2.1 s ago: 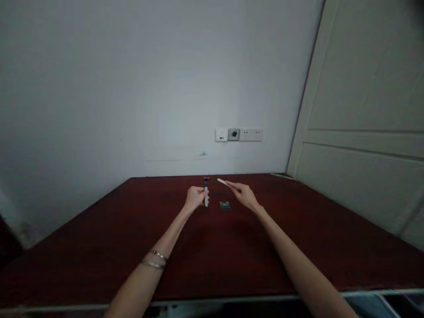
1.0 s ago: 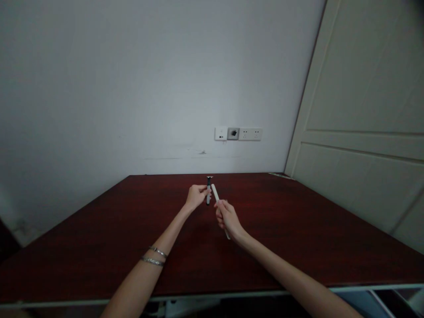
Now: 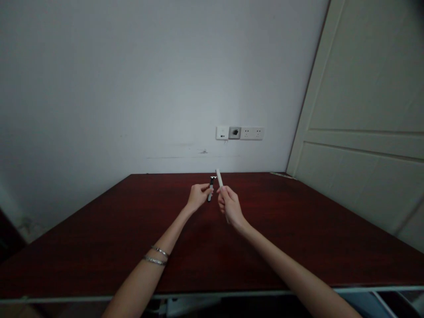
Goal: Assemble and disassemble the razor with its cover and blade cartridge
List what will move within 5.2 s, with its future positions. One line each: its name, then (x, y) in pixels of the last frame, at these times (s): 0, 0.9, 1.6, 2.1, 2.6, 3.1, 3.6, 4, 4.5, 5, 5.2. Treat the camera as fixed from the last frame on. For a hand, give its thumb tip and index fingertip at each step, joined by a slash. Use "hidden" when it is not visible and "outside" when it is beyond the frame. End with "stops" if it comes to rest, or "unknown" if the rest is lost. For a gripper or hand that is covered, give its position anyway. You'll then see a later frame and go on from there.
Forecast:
white toothbrush: (223, 194) (222, 204) (217, 210) (228, 198) (231, 185) (231, 187) (221, 198) (220, 192) (224, 189) (230, 184) (235, 183)
left hand: (212, 189)/(214, 192) (210, 189)/(213, 184) (211, 189)/(214, 184) (211, 188)/(213, 187) (217, 191)/(217, 196) (216, 190)/(219, 192) (216, 190)/(218, 193) (214, 188)/(215, 190) (210, 189)/(210, 184) (211, 190)/(212, 189) (211, 190)/(212, 189)
right hand: (222, 188)/(218, 195) (227, 207)/(219, 197) (222, 208)/(214, 198) (230, 200)/(225, 190) (231, 188)/(225, 180) (232, 189)/(226, 181) (224, 197)/(219, 188) (221, 194)/(217, 185) (226, 191)/(220, 182) (231, 187)/(226, 178) (236, 184)/(232, 176)

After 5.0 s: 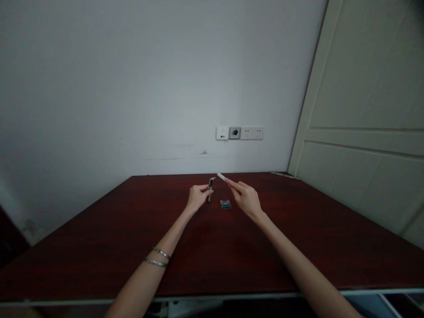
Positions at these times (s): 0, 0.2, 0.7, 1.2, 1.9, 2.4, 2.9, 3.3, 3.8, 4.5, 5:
white toothbrush: (231, 184) (236, 183) (234, 191) (230, 202) (224, 220) stops
razor blade cartridge: hidden hidden hidden hidden hidden hidden (225, 202) (225, 202) (223, 198) (214, 191) (212, 188)
right hand: (232, 187)/(226, 178) (237, 184)/(232, 176) (233, 194)/(229, 189) (230, 203)/(228, 204) (223, 221)/(217, 220) (229, 197)/(226, 198) (225, 203)/(224, 205) (227, 203)/(226, 203) (224, 197)/(223, 198) (216, 190)/(214, 192) (218, 191)/(214, 188)

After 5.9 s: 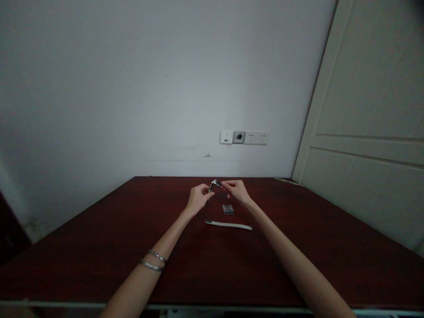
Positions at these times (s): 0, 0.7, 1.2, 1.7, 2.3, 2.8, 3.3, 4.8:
left hand: (213, 193)/(212, 192) (219, 201)/(215, 200) (218, 201)/(213, 201) (219, 200)/(216, 200) (218, 199)/(216, 200) (218, 199)/(217, 198) (218, 198)/(217, 198) (211, 192)/(209, 193)
right hand: (221, 183)/(220, 185) (220, 183)/(218, 185) (220, 185)/(217, 186) (219, 184)/(217, 185) (220, 183)/(217, 185) (219, 183)/(218, 186) (220, 184)/(218, 186) (212, 201)/(217, 207)

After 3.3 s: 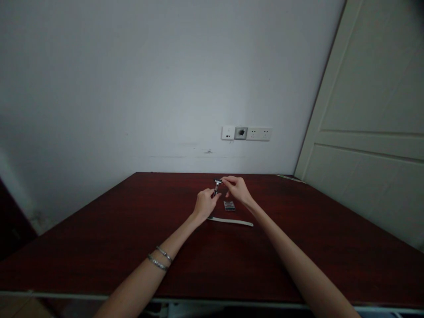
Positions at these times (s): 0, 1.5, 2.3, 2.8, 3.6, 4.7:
grey and black razor handle: (216, 191) (215, 191) (215, 202) (216, 208) stops
razor blade cartridge: (219, 181) (214, 180) (212, 193) stops
razor blade cartridge: (201, 203) (201, 203) (200, 204) (206, 200) (229, 197) (231, 204)
left hand: (220, 194)/(219, 194) (212, 188)/(211, 189) (198, 206)/(198, 206) (203, 201)/(204, 202) (224, 199)/(225, 199) (226, 208)/(228, 199)
right hand: (222, 180)/(220, 182) (214, 197)/(219, 203) (211, 210)/(215, 206) (214, 200)/(218, 203) (229, 194)/(227, 196) (232, 201)/(230, 203)

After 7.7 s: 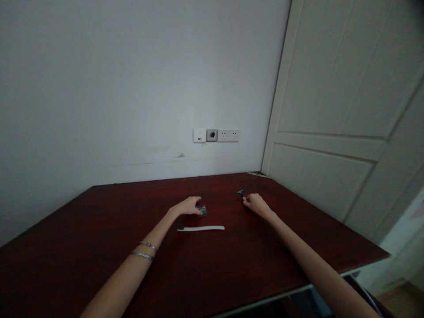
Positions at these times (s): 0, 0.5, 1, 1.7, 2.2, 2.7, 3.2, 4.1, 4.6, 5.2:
white toothbrush: (201, 228) (201, 228) (201, 228) (201, 228) (201, 228) (201, 228) (205, 230) (214, 225) (244, 201) (265, 204)
clear plastic cartridge case: (203, 211) (202, 211) (204, 212) (217, 208) (247, 194) (252, 201) stops
left hand: (202, 214)/(202, 199) (201, 221)/(203, 202) (202, 217)/(206, 199) (216, 216)/(218, 188) (211, 217)/(211, 204) (211, 228)/(211, 222) (210, 233)/(212, 228) (207, 224)/(210, 225) (199, 193)/(202, 187) (174, 193)/(175, 193)
right hand: (245, 203)/(246, 205) (245, 202)/(247, 206) (242, 197)/(241, 194) (220, 217)/(219, 205) (252, 199)/(246, 191) (257, 205)/(252, 196) (260, 202)/(253, 189) (220, 227)/(221, 230) (247, 205)/(248, 209) (266, 206)/(271, 209)

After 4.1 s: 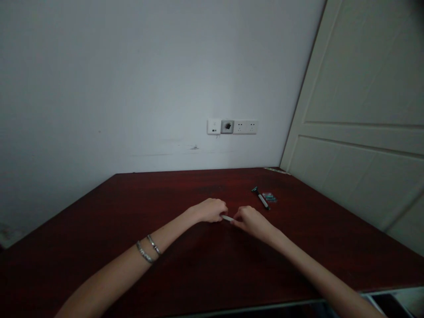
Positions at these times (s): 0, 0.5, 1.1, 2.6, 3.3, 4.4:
white toothbrush: (227, 218) (260, 197) (283, 202) (280, 200) (280, 200) hidden
left hand: (220, 217)/(223, 218) (213, 186)/(216, 180) (188, 184)/(188, 184) (198, 204)/(199, 197) (192, 200)/(193, 195) (189, 196)/(194, 192)
right hand: (234, 221)/(235, 224) (263, 201)/(264, 206) (285, 204)/(290, 207) (212, 198)/(214, 193) (215, 199)/(215, 196) (261, 190)/(260, 191)

